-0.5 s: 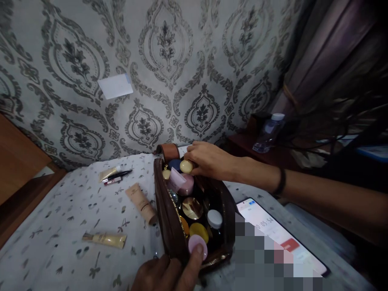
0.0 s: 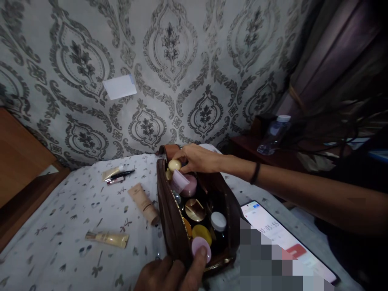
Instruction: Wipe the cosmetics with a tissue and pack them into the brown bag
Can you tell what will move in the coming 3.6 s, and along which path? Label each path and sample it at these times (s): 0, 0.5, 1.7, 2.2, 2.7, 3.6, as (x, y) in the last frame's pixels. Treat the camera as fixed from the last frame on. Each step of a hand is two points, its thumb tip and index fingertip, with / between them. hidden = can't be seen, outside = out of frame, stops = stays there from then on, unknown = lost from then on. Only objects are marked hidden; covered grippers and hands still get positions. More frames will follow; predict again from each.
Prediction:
small bottle with round cream-gold cap: (175, 166) (169, 171) stops
slim pink cosmetic stick with dark cap: (116, 180) (116, 180) (115, 181) (111, 184) (126, 279) hidden
right hand: (180, 171)/(175, 169) (180, 173)/(171, 174) outside outside (125, 286)/(133, 288) outside

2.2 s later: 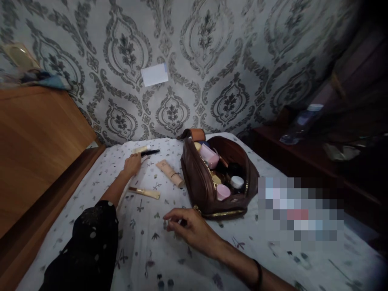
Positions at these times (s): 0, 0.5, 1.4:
slim pink cosmetic stick with dark cap: (144, 158) (174, 206) hidden
left hand: (140, 161)/(140, 157) (153, 207)/(165, 204) (172, 216)/(170, 217)
right hand: (168, 223)/(162, 221) (173, 209)/(174, 216) (171, 228)/(175, 223)

